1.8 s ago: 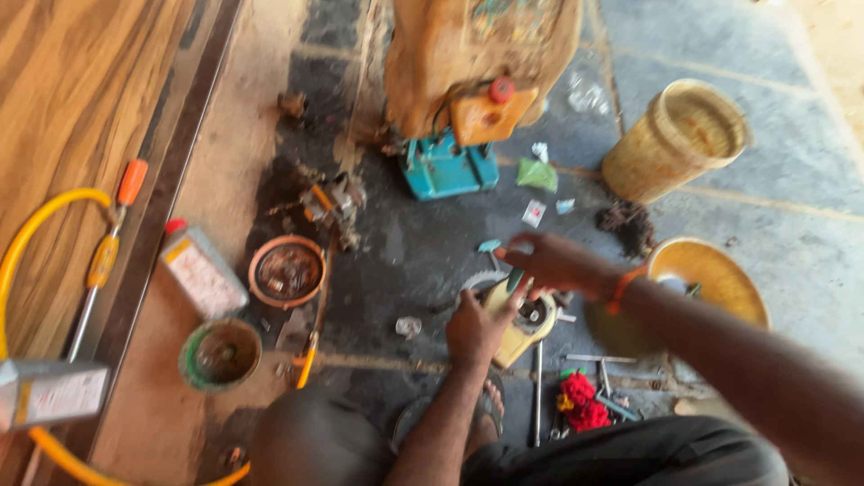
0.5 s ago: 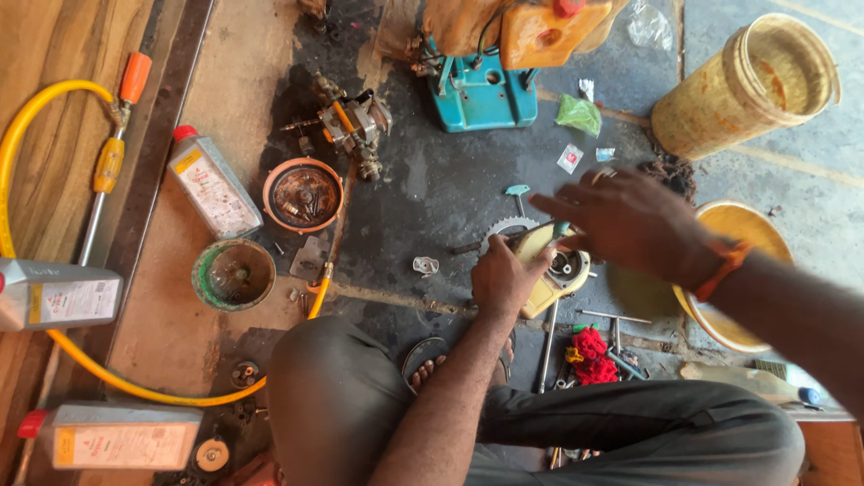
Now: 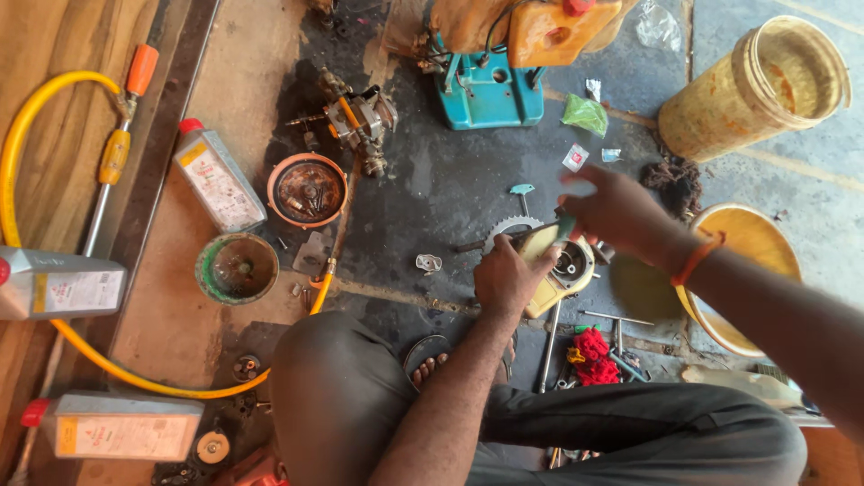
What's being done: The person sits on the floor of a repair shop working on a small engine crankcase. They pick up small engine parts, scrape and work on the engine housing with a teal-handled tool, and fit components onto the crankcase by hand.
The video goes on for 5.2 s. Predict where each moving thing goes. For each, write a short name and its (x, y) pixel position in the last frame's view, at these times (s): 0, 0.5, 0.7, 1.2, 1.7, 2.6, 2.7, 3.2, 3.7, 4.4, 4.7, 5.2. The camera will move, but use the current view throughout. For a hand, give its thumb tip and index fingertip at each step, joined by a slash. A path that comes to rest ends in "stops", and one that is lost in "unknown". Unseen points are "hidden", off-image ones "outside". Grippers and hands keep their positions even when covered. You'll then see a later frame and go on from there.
left hand: (558, 251)/(507, 246) (566, 259)/(509, 247) (536, 247)/(524, 246) (503, 242)/(479, 232) (565, 267)/(514, 250) (566, 262)/(512, 256) (564, 254)/(509, 246) (559, 253)/(517, 261) (562, 253)/(517, 258) (558, 248)/(513, 244) (567, 254)/(520, 256) (565, 252)/(517, 249)
right hand: (566, 206)/(566, 191) (552, 227)/(542, 190) (560, 233)/(548, 202) (566, 243)/(526, 202) (571, 238)/(548, 209) (569, 246)/(567, 208) (570, 243)/(570, 207) (543, 234)/(543, 200) (540, 233)/(540, 212) (537, 180)/(546, 174) (574, 245)/(538, 189) (551, 233)/(577, 219)

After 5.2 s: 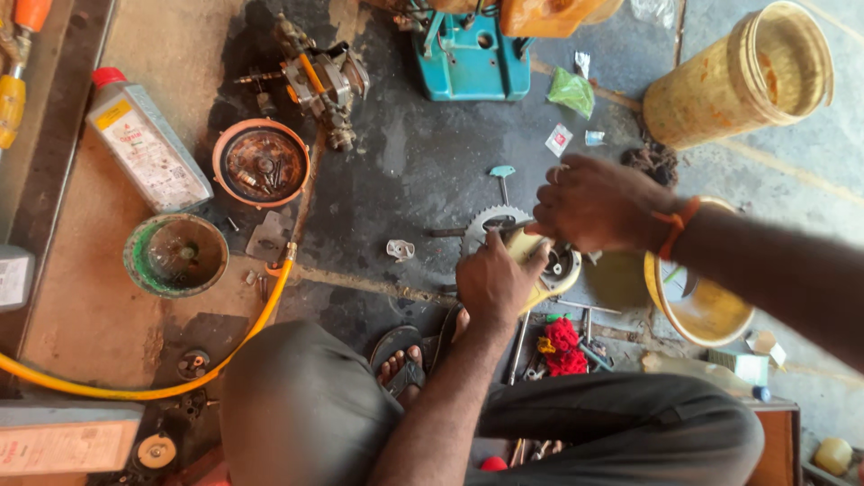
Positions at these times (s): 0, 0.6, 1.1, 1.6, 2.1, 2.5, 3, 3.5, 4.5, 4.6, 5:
engine crankcase with pale yellow cover: (543, 265) (535, 263) (517, 253) (521, 251) (524, 238) (541, 247) (539, 260) (538, 252) stops
teal T-handle wrench: hidden hidden (545, 195) (554, 182) (563, 170) (594, 217) (610, 285) (605, 282) (618, 296) (617, 301) (613, 269)
left hand: (547, 249)/(496, 242) (544, 247)/(499, 246) (540, 234)/(499, 218) (547, 233)/(501, 211) (552, 229)/(501, 217) (560, 237)/(496, 213) (550, 269)/(517, 218) (538, 273)/(508, 221) (578, 286)/(570, 283) (578, 287)/(573, 279) (591, 291)/(580, 283)
right hand: (538, 233)/(567, 219) (522, 226)/(545, 213) (528, 196)/(547, 170) (528, 176)/(554, 159) (545, 170)/(551, 146) (643, 173)/(628, 165) (650, 262)/(630, 246) (640, 258)/(620, 243) (612, 342)/(619, 250) (630, 340)/(608, 263) (602, 274)/(601, 249)

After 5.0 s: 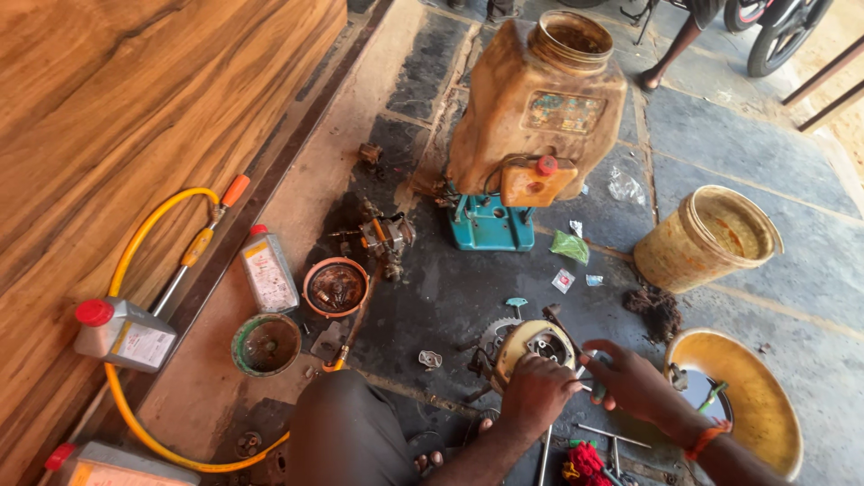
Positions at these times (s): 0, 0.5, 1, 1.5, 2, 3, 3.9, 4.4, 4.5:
teal T-handle wrench: (594, 364) (588, 362) (586, 365) (584, 368) (593, 373) (600, 386) (601, 381) (599, 369) (594, 378)
left hand: (582, 388)/(573, 381) (584, 386)/(578, 369) (579, 382)/(574, 384) (582, 383)/(582, 368) (583, 389)/(578, 362) (554, 394)/(557, 385) (541, 367)/(554, 392) stops
right hand: (582, 365)/(585, 350) (590, 373)/(584, 341) (607, 399)/(578, 369) (593, 402)/(578, 350) (591, 388)/(583, 345) (592, 367)/(590, 347) (595, 361)/(589, 357) (575, 368)/(577, 315) (576, 382)/(568, 334)

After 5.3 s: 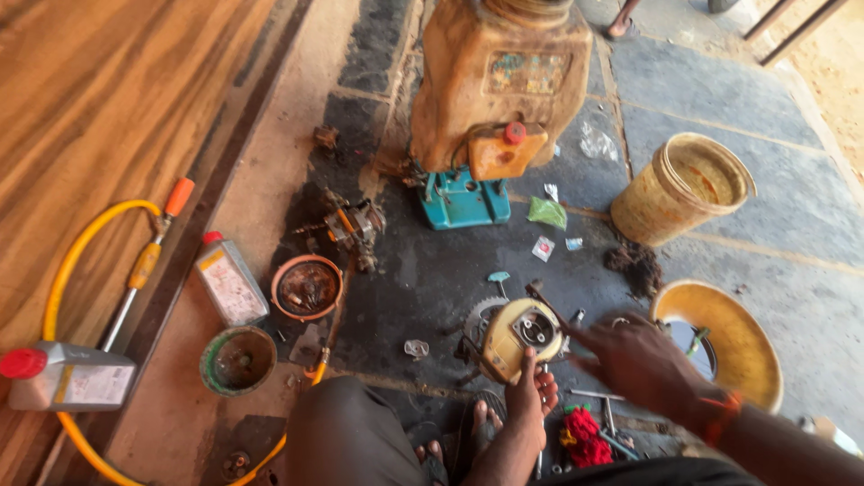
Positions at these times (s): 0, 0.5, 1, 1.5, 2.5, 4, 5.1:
teal T-handle wrench: (582, 358) (582, 358) (586, 351) (583, 346) (574, 337) (578, 338) (582, 336)
left hand: (529, 348)/(543, 371) (529, 353)/(543, 375) (553, 370)/(540, 369) (564, 361)/(559, 355) (563, 361)/(555, 360) (548, 369)/(526, 308) (546, 377)/(525, 311)
right hand: (573, 352)/(562, 303) (586, 337)/(582, 328) (574, 365)/(568, 311) (587, 354)/(597, 305) (602, 371)/(567, 338) (579, 345)/(577, 320) (576, 349)/(571, 321)

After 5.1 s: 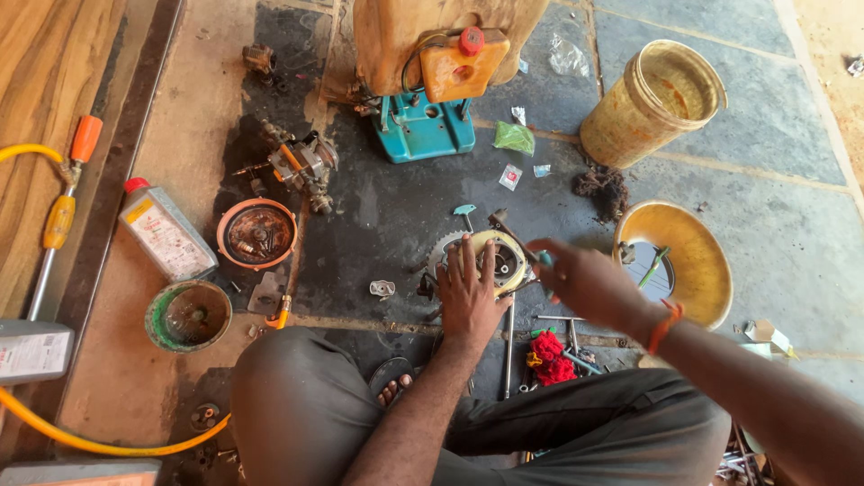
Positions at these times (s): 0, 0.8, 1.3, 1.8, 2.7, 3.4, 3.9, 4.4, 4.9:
teal T-handle wrench: (544, 261) (534, 270) (548, 292) (548, 272) hidden (528, 282) (526, 264) (540, 256) hidden
left hand: (511, 304)/(487, 240) (511, 297)/(486, 236) (514, 296)/(487, 234) (513, 296)/(487, 235) (511, 301)/(487, 239) (513, 301)/(470, 236) (514, 303)/(469, 232) (508, 305)/(478, 226) (505, 299)/(480, 228)
right hand: (538, 274)/(533, 247) (533, 293)/(526, 249) (547, 315)/(518, 259) (542, 304)/(520, 254) (531, 291)/(521, 255) (517, 294)/(516, 274) (514, 261)/(513, 253) (550, 299)/(537, 289) (531, 302)/(530, 293)

